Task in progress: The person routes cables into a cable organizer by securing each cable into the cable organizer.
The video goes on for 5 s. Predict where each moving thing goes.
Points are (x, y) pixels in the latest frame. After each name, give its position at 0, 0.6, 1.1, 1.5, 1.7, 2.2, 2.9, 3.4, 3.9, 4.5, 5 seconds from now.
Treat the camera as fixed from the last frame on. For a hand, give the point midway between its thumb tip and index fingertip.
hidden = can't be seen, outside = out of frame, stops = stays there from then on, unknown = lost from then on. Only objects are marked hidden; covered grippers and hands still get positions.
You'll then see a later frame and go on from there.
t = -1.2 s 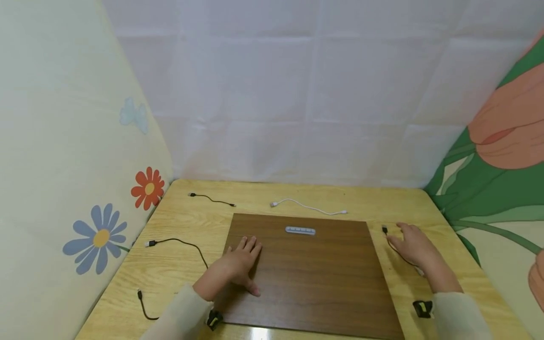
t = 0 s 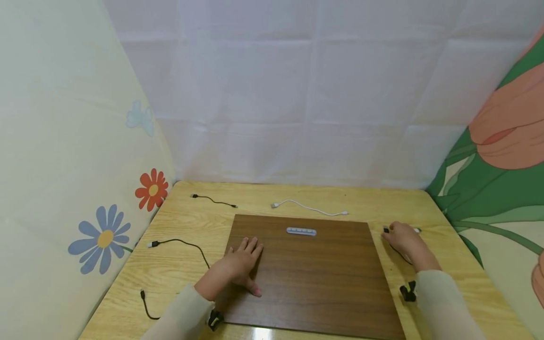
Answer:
short black USB cable: (400, 254) (390, 228) (389, 226) (394, 224) (406, 240) (407, 228) (393, 223) (383, 224) (376, 226) (357, 237) (344, 231)
right hand: (393, 232) (393, 236) (394, 236) (399, 234) (406, 225) (409, 208) (392, 204) (377, 207) (363, 211) (343, 219) (330, 222)

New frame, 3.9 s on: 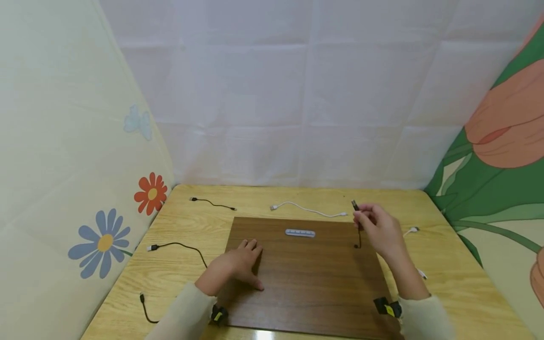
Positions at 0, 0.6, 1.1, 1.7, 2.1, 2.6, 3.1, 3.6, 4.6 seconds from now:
short black USB cable: (360, 230) (343, 234) (328, 230) (325, 236) (318, 224) (314, 227) (313, 235) (313, 245) (312, 251)
left hand: (265, 269) (291, 239) (320, 222) (322, 225) (317, 221) (313, 214) (313, 220) (314, 225) (315, 231)
right hand: (360, 212) (340, 221) (328, 223) (323, 224) (320, 226) (319, 234) (319, 247) (319, 264) (321, 271)

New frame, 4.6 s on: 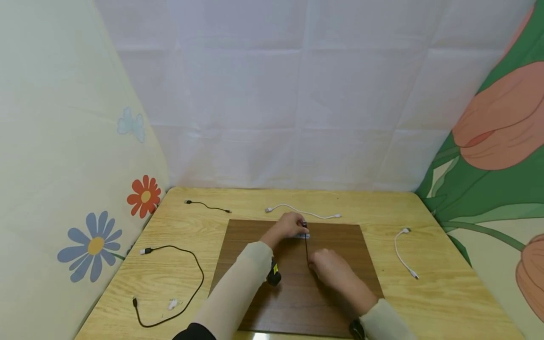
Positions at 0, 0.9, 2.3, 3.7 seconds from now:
left hand: (309, 232) (309, 232) (294, 226) (256, 262)
right hand: (316, 271) (318, 275) (317, 280) (366, 252)

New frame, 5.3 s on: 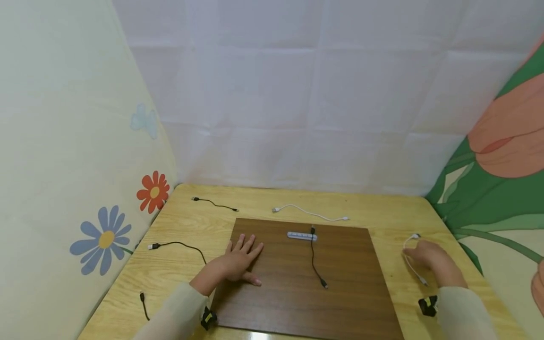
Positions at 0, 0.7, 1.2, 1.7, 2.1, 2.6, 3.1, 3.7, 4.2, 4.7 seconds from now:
short white USB cable: (406, 259) hidden hidden (424, 258) (401, 229) (390, 229) (365, 233) (339, 234) (326, 236) (319, 239)

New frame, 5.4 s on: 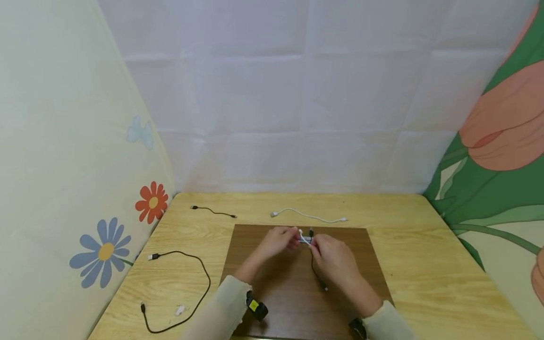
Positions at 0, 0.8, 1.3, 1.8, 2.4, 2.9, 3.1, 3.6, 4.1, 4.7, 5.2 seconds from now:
short white USB cable: (307, 243) (304, 249) (301, 253) (303, 256) (308, 256) (308, 258) (308, 259) stops
right hand: (316, 249) (310, 257) (309, 267) (316, 275) (320, 278) (320, 279) (319, 281) (321, 284) (319, 290) (322, 299) (326, 291)

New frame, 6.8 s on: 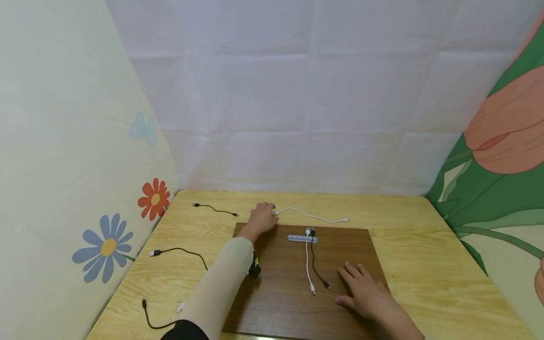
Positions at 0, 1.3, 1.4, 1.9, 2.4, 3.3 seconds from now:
wavy white USB cable: (310, 216) (306, 218) (305, 217) (305, 208) (288, 194) (287, 211)
left hand: (279, 214) (277, 213) (278, 211) (281, 197) (278, 178) (293, 175)

